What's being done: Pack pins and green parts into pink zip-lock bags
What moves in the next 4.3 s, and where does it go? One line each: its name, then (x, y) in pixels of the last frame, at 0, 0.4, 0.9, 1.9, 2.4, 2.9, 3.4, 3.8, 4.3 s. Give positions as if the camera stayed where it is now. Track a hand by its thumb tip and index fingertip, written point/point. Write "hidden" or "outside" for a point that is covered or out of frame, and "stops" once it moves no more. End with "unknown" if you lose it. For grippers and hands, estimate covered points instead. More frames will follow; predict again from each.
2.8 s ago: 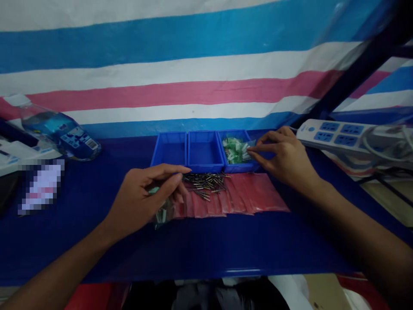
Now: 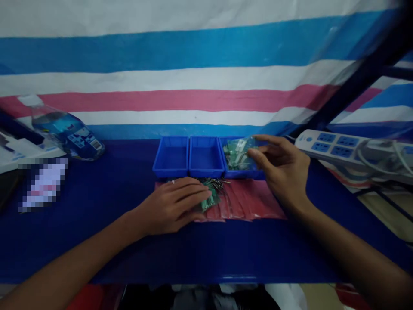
clear packet of green parts: (241, 152) (234, 154) (234, 157) (234, 157) (234, 157) hidden hidden hidden hidden
clear packet of green parts: (209, 198) (207, 210) (205, 201) (209, 196) (241, 141) (234, 156) (233, 156) (236, 152) (236, 152)
clear packet of green parts: hidden (174, 184) (174, 184) (174, 184) (174, 184) (174, 184) (176, 183) (204, 175) (218, 185)
left hand: (202, 214)/(214, 194) (203, 221)/(215, 211) (198, 189)/(200, 184) (202, 198)/(197, 200) (192, 194)/(199, 195) (152, 209)/(166, 197) (162, 197)/(177, 191) (192, 174)/(188, 169) (195, 190)/(213, 182)
right hand: (250, 153)/(253, 140) (239, 160)/(237, 160) (215, 201)/(205, 187) (224, 198)/(225, 176) (253, 146)/(244, 139) (239, 152)/(228, 147) (240, 161)/(225, 154) (231, 174)/(215, 162) (218, 186)/(213, 169)

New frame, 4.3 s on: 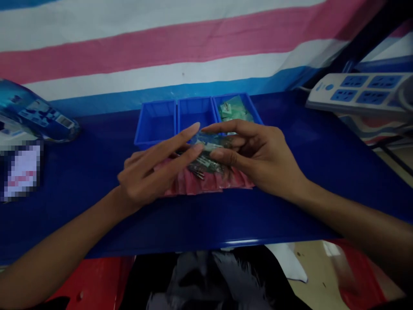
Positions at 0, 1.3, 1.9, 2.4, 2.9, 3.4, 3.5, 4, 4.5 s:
clear packet of green parts: (208, 152) (194, 154) (194, 154) (237, 108) (227, 110) (233, 111) stops
left hand: (184, 162)/(203, 149) (186, 151)/(189, 137) (186, 159)/(195, 154) (181, 147)/(187, 151) (174, 142)/(181, 132) (177, 145)/(186, 136) stops

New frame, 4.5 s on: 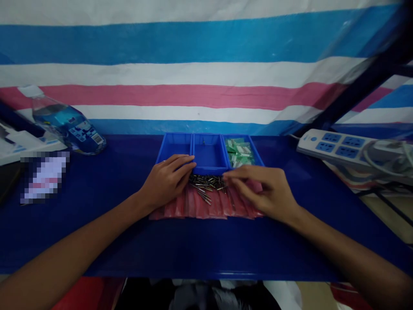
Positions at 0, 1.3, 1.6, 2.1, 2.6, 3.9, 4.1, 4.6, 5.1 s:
right hand: (232, 183)/(222, 176) (226, 185)/(217, 176) (231, 176)/(228, 167) (221, 193)/(210, 188) (230, 178)/(224, 175) (234, 172)/(228, 163) (224, 189)/(213, 185) (225, 184)/(220, 186) (224, 185)/(214, 181)

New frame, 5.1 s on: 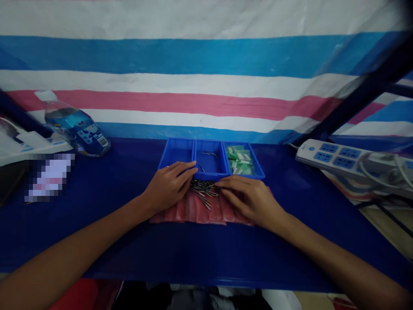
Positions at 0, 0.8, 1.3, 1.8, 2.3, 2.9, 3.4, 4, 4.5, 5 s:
thin metal pin: hidden hidden hidden hidden hidden hidden hidden (212, 192) (223, 170) hidden
right hand: (224, 190)/(214, 186) (223, 190)/(226, 193) (220, 199)/(210, 195) (223, 194)/(220, 195) (224, 189)/(222, 191) (220, 199)/(208, 194) (227, 183)/(226, 182) (216, 198)/(207, 192) (230, 179)/(229, 177) (220, 196)/(210, 193)

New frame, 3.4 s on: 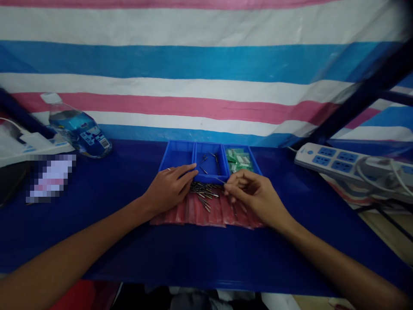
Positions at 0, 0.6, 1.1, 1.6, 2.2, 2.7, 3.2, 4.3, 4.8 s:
thin metal pin: hidden (212, 195) (223, 172) hidden hidden hidden hidden hidden hidden
thin metal pin: hidden hidden hidden hidden hidden hidden hidden (209, 194) (216, 175)
right hand: (227, 186)/(226, 184) (216, 201)/(207, 194) (230, 182)/(229, 180) (220, 199)/(210, 195) (218, 199)/(209, 197) (227, 186)/(221, 184) (216, 202)/(206, 195) (216, 199)/(206, 195) (226, 182)/(219, 176)

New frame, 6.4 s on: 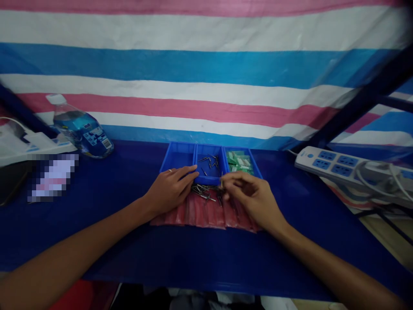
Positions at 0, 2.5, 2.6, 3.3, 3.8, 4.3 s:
right hand: (224, 186)/(221, 180) (215, 204)/(210, 203) (222, 186)/(215, 186) (214, 194)/(206, 195) (223, 183)/(216, 175) (219, 194)/(214, 195)

